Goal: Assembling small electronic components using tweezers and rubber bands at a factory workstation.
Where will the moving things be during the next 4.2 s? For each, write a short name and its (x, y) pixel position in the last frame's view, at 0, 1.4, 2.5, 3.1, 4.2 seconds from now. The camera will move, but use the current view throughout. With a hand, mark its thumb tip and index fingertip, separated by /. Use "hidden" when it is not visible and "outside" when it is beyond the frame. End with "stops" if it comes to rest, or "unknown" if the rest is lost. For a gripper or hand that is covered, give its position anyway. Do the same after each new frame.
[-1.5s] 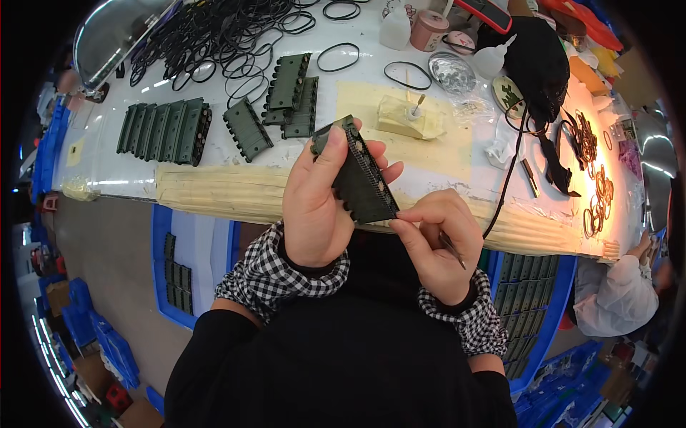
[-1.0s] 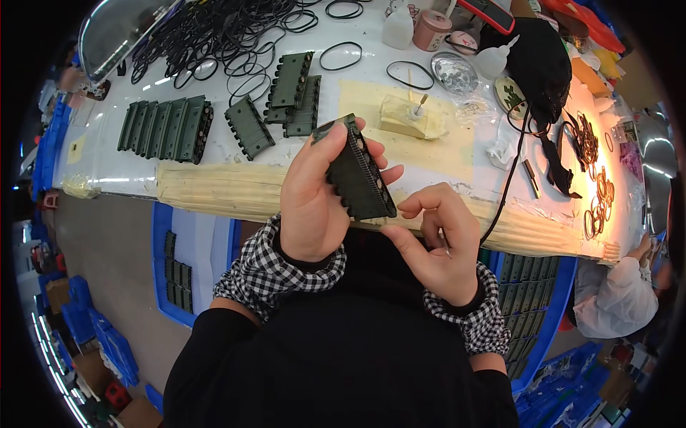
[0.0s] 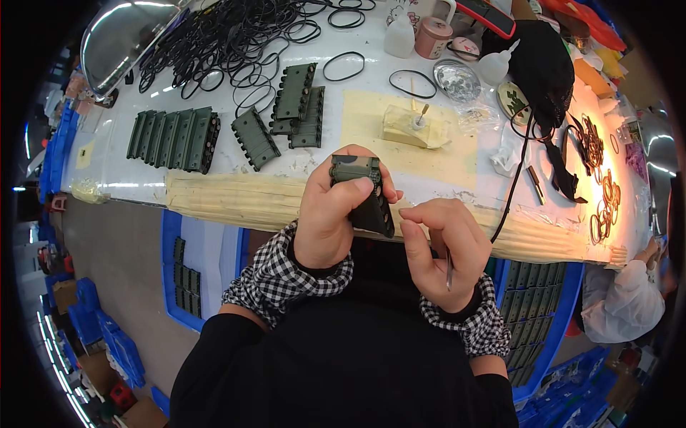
green toy tank chassis: (364, 193) (364, 205) (351, 182) (352, 190) (361, 207)
metal tweezers: (449, 267) (463, 137) (448, 148) (446, 207) (445, 225)
left hand: (362, 182)/(377, 170) (351, 161)/(374, 169) (362, 178)/(362, 170) (374, 201)/(357, 182) (340, 178)/(367, 178)
right hand: (401, 223)/(412, 214) (431, 117)/(436, 112) (432, 120)/(437, 110) (386, 196)/(386, 184) (405, 223)/(414, 193)

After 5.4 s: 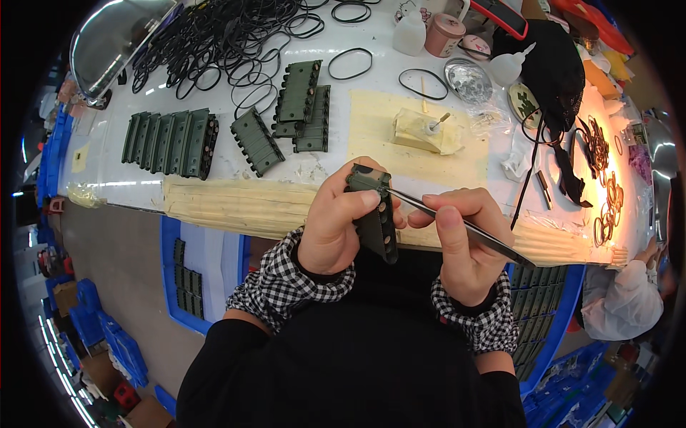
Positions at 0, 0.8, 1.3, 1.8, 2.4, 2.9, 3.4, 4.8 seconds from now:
green toy tank chassis: (373, 212) (363, 202) (380, 223) (385, 229) (388, 231) (381, 227) (386, 230) (369, 213)
metal tweezers: (461, 227) (454, 232) (476, 148) (497, 190) (477, 193) (475, 157) (476, 188) (462, 241)
thin wooden glue stick: (442, 119) (442, 119) (443, 120) (432, 175) (421, 183) (441, 126) (418, 185) (445, 123)
left hand: (366, 192)/(380, 179) (376, 206)/(375, 183) (368, 178)/(382, 188) (369, 182)/(400, 187) (373, 189)/(401, 186) (368, 183)/(379, 193) (366, 189)/(405, 178) (360, 209)/(366, 191)
right hand: (444, 212)/(433, 204) (428, 229)/(426, 214) (452, 124)/(461, 117) (462, 160)/(462, 151) (449, 168)/(443, 164) (458, 121)/(465, 121) (448, 166)/(439, 163) (409, 240)/(419, 210)

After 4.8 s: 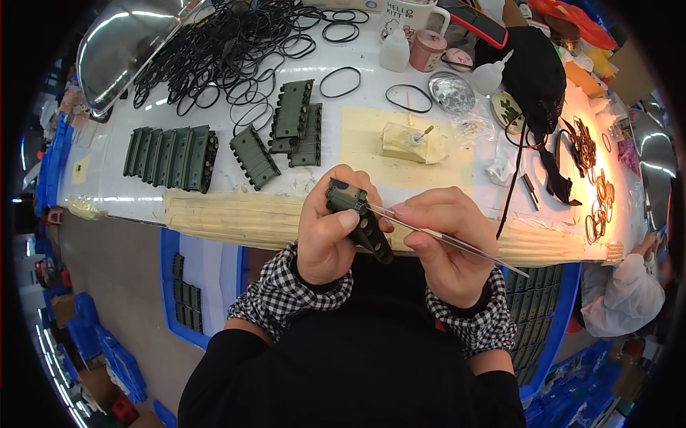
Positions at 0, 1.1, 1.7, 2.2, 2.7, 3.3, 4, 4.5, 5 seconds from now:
green toy tank chassis: (359, 218) (353, 210) (352, 194) (360, 198) (364, 201) (357, 202) (346, 208) (348, 210) (337, 213)
metal tweezers: (445, 239) (452, 230) (482, 178) (479, 191) (452, 199) (442, 166) (604, 146) stops
thin wooden glue stick: (424, 133) (424, 133) (424, 133) (421, 167) (395, 196) (421, 134) (416, 129) stops
left hand: (350, 214)/(356, 199) (366, 220)/(361, 196) (369, 202)/(353, 186) (371, 204)/(357, 189) (378, 211)/(365, 193) (372, 210)/(359, 195) (363, 216)/(351, 202) (366, 219)/(353, 203) (355, 222)/(342, 207)
right hand: (396, 241)/(403, 213) (407, 226)/(407, 212) (453, 135)/(457, 129) (441, 161)/(446, 156) (413, 181)/(416, 181) (425, 133)/(432, 123) (596, 149)/(598, 152) (598, 146)/(600, 145) (600, 139)/(601, 139)

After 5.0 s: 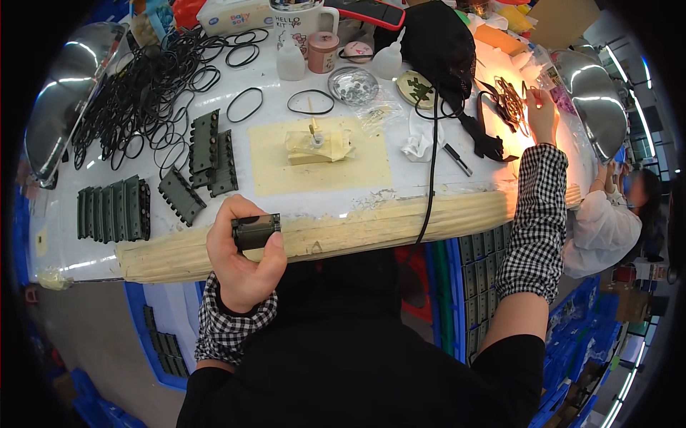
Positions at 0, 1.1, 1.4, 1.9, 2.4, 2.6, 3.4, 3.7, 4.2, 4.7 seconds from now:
green toy tank chassis: (256, 230) (276, 234) (271, 232) (275, 248) (273, 240) (273, 242) (281, 243) (298, 230) (311, 235) (304, 224)
metal tweezers: (538, 96) (401, 198) (406, 194) (377, 219) (363, 234) (361, 232) (395, 215) (398, 212) (368, 225) (369, 225)
black rubber track band: (533, 98) (322, 215) (336, 207) (316, 215) (314, 211) (314, 212) (334, 203) (350, 183) (311, 195) (315, 189)
left hand: (275, 234)/(259, 223) (264, 219)/(284, 208) (259, 213)/(273, 210) (238, 216)/(268, 214) (236, 201)/(264, 196) (236, 203)/(263, 197) (260, 204)/(282, 208) (260, 199)/(298, 183) (330, 242)/(310, 193) (319, 240)/(290, 190)
right hand: (528, 92)/(529, 92) (356, 207)/(345, 225) (369, 188)/(358, 205) (360, 193)/(351, 209) (352, 195)/(347, 215) (353, 189)/(343, 208) (379, 190)/(359, 195) (373, 188)/(363, 189) (318, 219)/(320, 216) (321, 217)/(325, 216)

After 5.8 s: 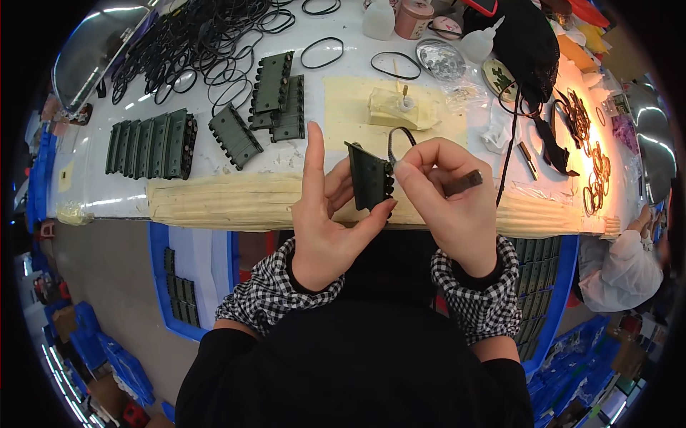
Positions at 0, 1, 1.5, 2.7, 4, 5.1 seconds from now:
green toy tank chassis: (371, 179) (371, 184) (372, 196) (377, 209) (377, 193) (377, 200)
metal tweezers: (459, 184) (447, 178) (485, 188) (459, 206) (454, 218) (434, 240)
black rubber track band: (402, 147) (405, 149) (394, 167) (406, 201) (398, 202) (393, 212)
left hand: (388, 205)/(325, 126) (385, 204)/(357, 137) (373, 204)/(362, 130) (377, 194)/(384, 157) (378, 199)/(379, 164) (378, 196)/(377, 168)
right hand: (402, 171)/(403, 172) (397, 185)/(404, 183) (426, 150)/(431, 125) (404, 178)/(404, 167) (402, 180)/(402, 169) (398, 185)/(401, 180)

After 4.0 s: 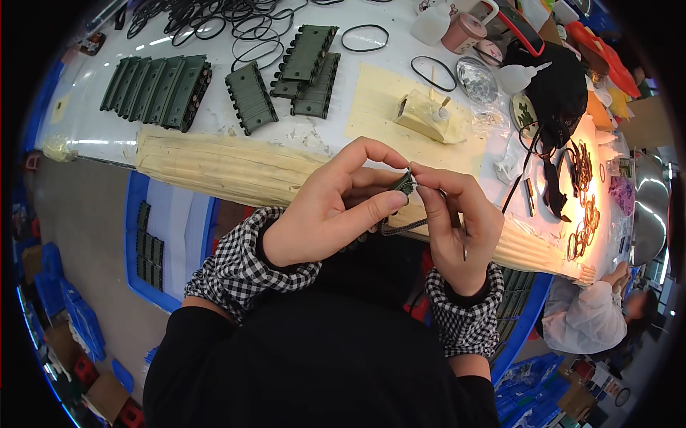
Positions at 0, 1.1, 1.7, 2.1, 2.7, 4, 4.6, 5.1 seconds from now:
green toy tank chassis: (394, 195) (392, 202) (389, 200) (386, 204) (389, 197) (369, 186) (369, 177) (367, 176)
metal tweezers: (463, 238) (439, 254) (438, 256) (426, 263) (437, 268) (404, 275) (424, 250) (394, 265)
black rubber track band: (413, 209) (406, 217) (404, 222) (401, 225) (401, 218) (385, 180) (372, 178) (369, 176)
left hand: (396, 201)/(402, 167) (396, 199)/(399, 169) (393, 211)/(396, 181) (392, 212)/(394, 188) (397, 198)/(400, 157) (363, 145)/(367, 136) (360, 140)/(365, 128) (362, 139)/(364, 126)
right hand: (420, 187)/(424, 177) (415, 192)/(422, 188) (414, 191)/(420, 189) (411, 196)/(415, 193) (411, 198)/(416, 186) (389, 224)/(388, 211) (378, 224)/(384, 215) (374, 227)/(379, 221)

